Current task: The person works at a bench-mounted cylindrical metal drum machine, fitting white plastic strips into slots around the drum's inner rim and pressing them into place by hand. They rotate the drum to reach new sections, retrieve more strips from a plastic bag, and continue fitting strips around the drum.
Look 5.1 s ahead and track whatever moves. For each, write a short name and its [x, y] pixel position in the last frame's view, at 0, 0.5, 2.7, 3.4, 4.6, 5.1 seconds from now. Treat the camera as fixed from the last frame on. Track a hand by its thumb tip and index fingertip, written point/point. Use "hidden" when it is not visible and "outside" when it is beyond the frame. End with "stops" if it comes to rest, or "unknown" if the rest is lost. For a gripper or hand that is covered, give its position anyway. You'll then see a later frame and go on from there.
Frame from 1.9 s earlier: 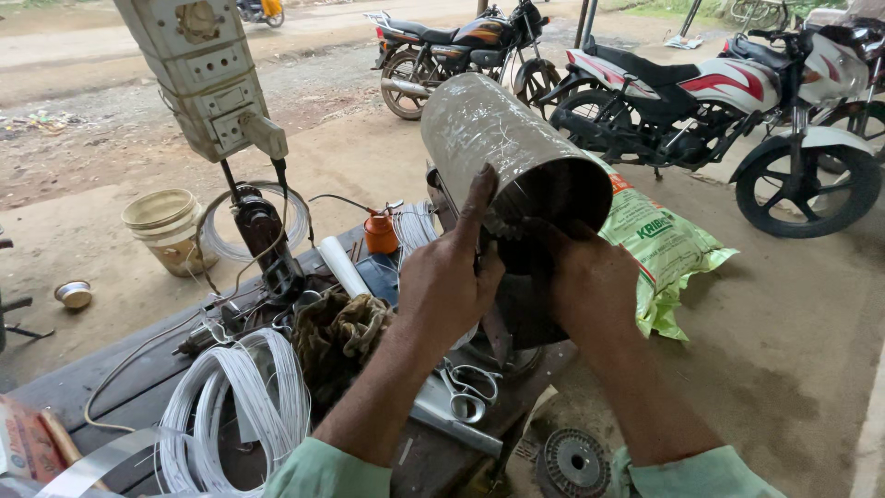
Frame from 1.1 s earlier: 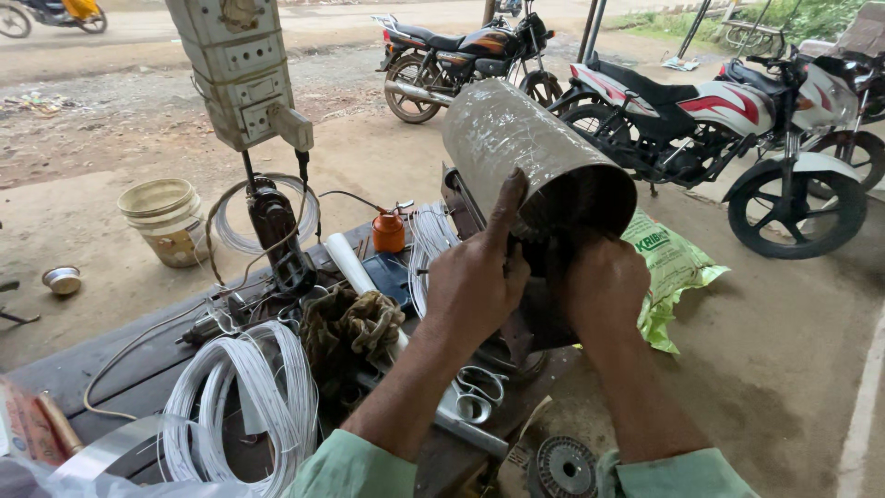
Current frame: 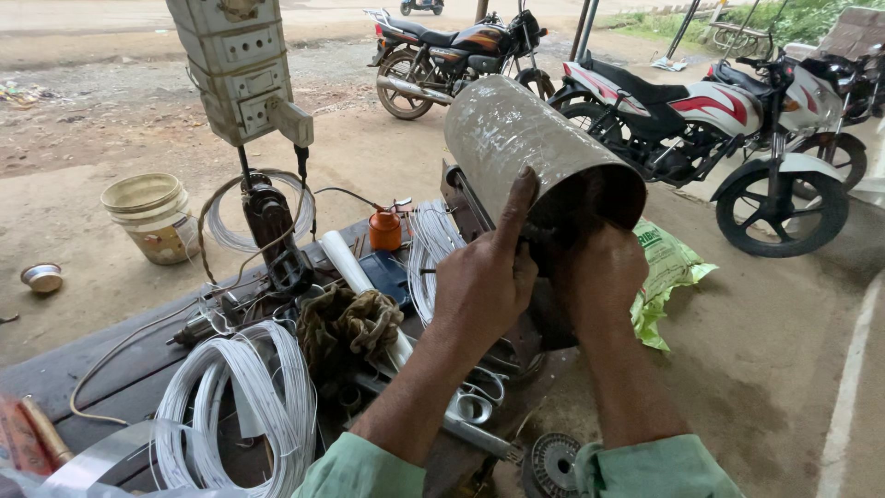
grey metal drum on swivel cradle: [542, 162] [543, 162] [561, 166] [554, 174] [527, 175] [534, 174]
left hand: [524, 256]/[518, 173] [524, 262]/[520, 173] [532, 248]/[536, 167] [536, 253]/[553, 170] [500, 236]/[491, 163] [519, 309]/[483, 238]

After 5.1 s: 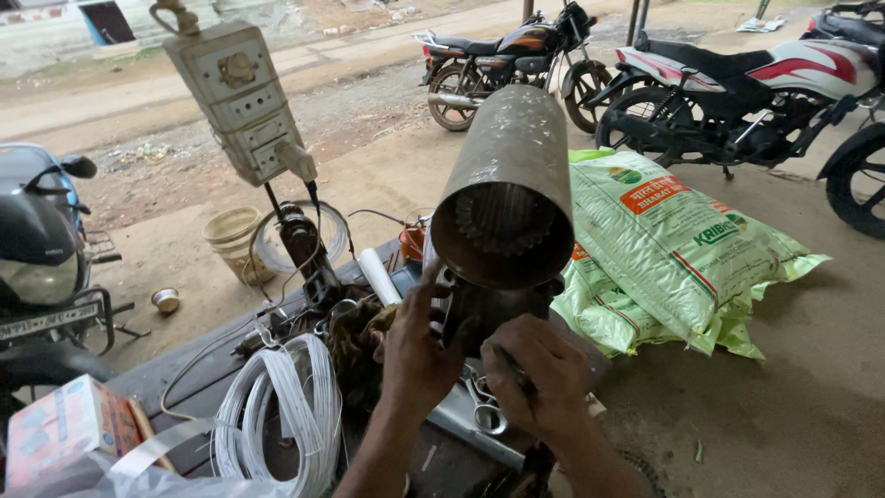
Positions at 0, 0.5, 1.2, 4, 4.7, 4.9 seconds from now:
grey metal drum on swivel cradle: [507, 183] [525, 178] [506, 192] [467, 216] [462, 198] [489, 205]
translucent white plastic bag: [159, 486] [159, 486] [159, 486] [111, 450] [120, 466] outside
left hand: [476, 319]/[433, 252] [369, 251]/[319, 225] [418, 293]/[408, 274] outside outside outside
right hand: [492, 350]/[495, 346] [579, 377]/[586, 359] [629, 315]/[644, 292] [523, 346]/[539, 339] [530, 343]/[546, 334] [542, 368]/[558, 358]

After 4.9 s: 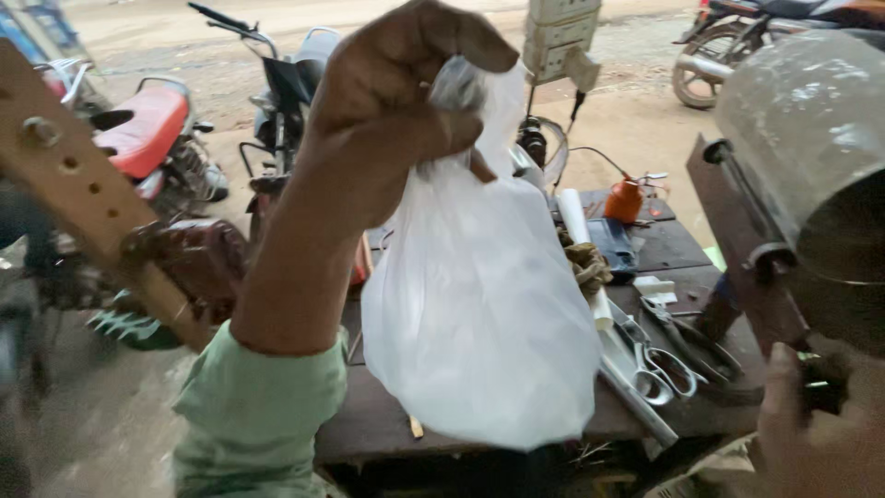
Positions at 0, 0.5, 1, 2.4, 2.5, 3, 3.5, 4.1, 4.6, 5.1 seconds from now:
grey metal drum on swivel cradle: [816, 152] outside stops
translucent white plastic bag: [477, 304] outside outside outside outside outside outside outside outside outside
left hand: [457, 127]/[479, 72] outside outside outside outside outside outside outside outside outside
right hand: [783, 359]/[809, 359] outside outside outside outside outside outside outside outside outside

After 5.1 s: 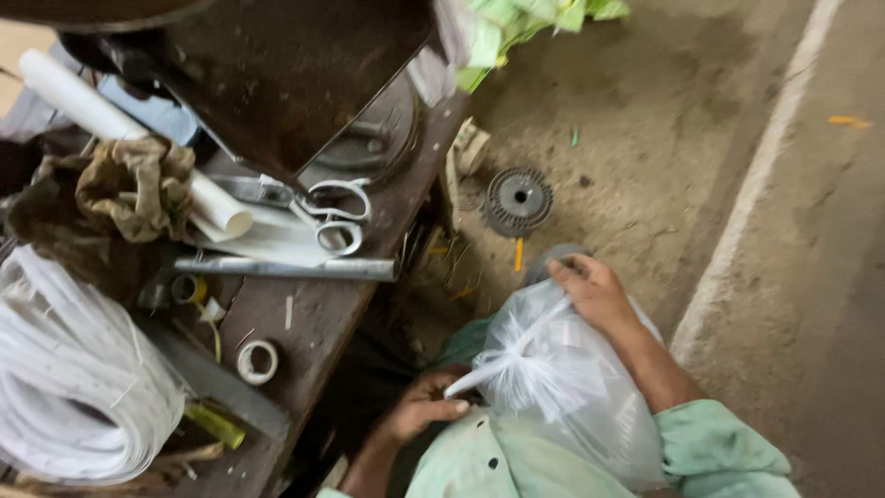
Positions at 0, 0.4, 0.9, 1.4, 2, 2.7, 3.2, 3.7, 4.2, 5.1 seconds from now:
translucent white plastic bag: [574, 380] [556, 361] [555, 370] [557, 375] [554, 385] [541, 386] [544, 422] [490, 381] [525, 376] [526, 395]
left hand: [460, 408]/[471, 404] [441, 423]/[453, 403] [443, 439]/[441, 437] [449, 441]/[442, 446] [449, 465]/[441, 467] [509, 443]/[487, 331] [555, 459]/[555, 429] [528, 408]/[525, 393] [503, 458]/[528, 370] [467, 464]/[479, 445]
right hand: [546, 260]/[546, 266] [514, 292]/[527, 291] [514, 290]/[526, 284] [543, 283]/[558, 272] [531, 296]/[542, 285] [589, 371]/[587, 321] [528, 438]/[508, 420] [548, 404]/[522, 369] [560, 405]/[546, 393] [586, 316]/[567, 301]

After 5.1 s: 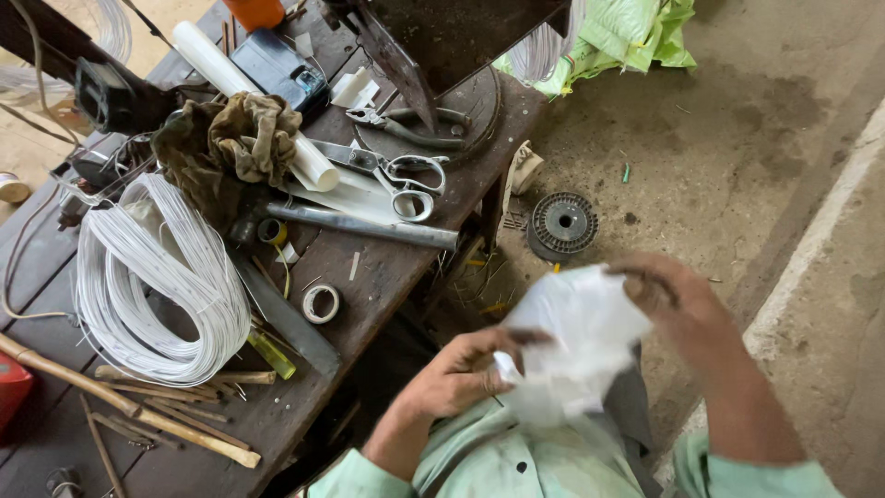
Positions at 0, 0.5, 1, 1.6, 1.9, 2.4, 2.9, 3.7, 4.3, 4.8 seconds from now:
translucent white plastic bag: [570, 343] [598, 433] [583, 425] [497, 351] [342, 464] hidden hidden hidden hidden hidden
left hand: [512, 380]/[524, 371] [552, 389]/[559, 382] [524, 383]/[534, 374] [422, 409]/[422, 382] outside/[297, 497] [303, 427]/[296, 420] [308, 396]/[303, 389] [342, 379]/[336, 369] [375, 341]/[371, 333] [249, 288]/[242, 278]
right hand: [634, 285]/[615, 276] [563, 393]/[536, 381] [552, 397]/[535, 380] [570, 313]/[564, 311] [583, 276]/[577, 281] [523, 312]/[522, 306] [468, 328]/[474, 323] [523, 216]/[529, 209] [302, 173]/[299, 121] [305, 147]/[307, 110]

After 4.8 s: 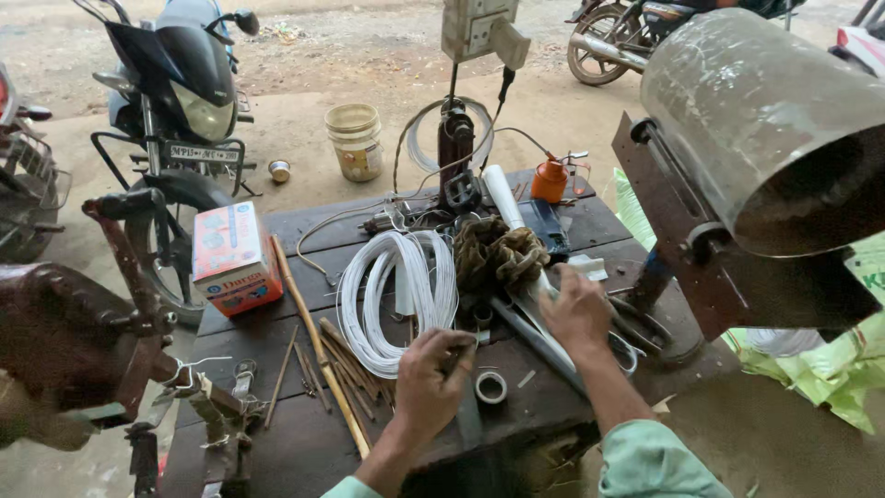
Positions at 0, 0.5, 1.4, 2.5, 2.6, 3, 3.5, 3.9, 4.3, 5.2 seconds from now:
grey metal drum on swivel cradle: [774, 127] [774, 127] [774, 127] [774, 127] [774, 127] [773, 133] [690, 160] stops
rolled white plastic sheet: [519, 231] [524, 235] [597, 307] hidden hidden hidden hidden hidden hidden hidden
dirty brown rag: [499, 255] [499, 255] [499, 255] [499, 255] [499, 255] [499, 255] [520, 308] [512, 276] [506, 291] [506, 291]
thick coil of white wire: [397, 302] [397, 302] [397, 302] [397, 302] [397, 302] [397, 302] [397, 302] [397, 302] [398, 292] [367, 268]
left hand: [471, 354]/[469, 344] [545, 275]/[537, 272] [637, 436]/[640, 427] [442, 308]/[432, 281] [471, 307]/[462, 280] [742, 340]/[720, 269] [538, 314]/[505, 255] [505, 267]/[495, 237] [465, 309]/[404, 249] [370, 272]/[327, 239]
right hand: [544, 289]/[559, 269] [567, 282]/[575, 274] [654, 421]/[639, 387] [676, 433]/[674, 431] [745, 419]/[745, 420] [797, 332]/[854, 314] [601, 363]/[620, 341] [528, 397]/[530, 377] [551, 351]/[567, 323] [527, 378]/[531, 354]

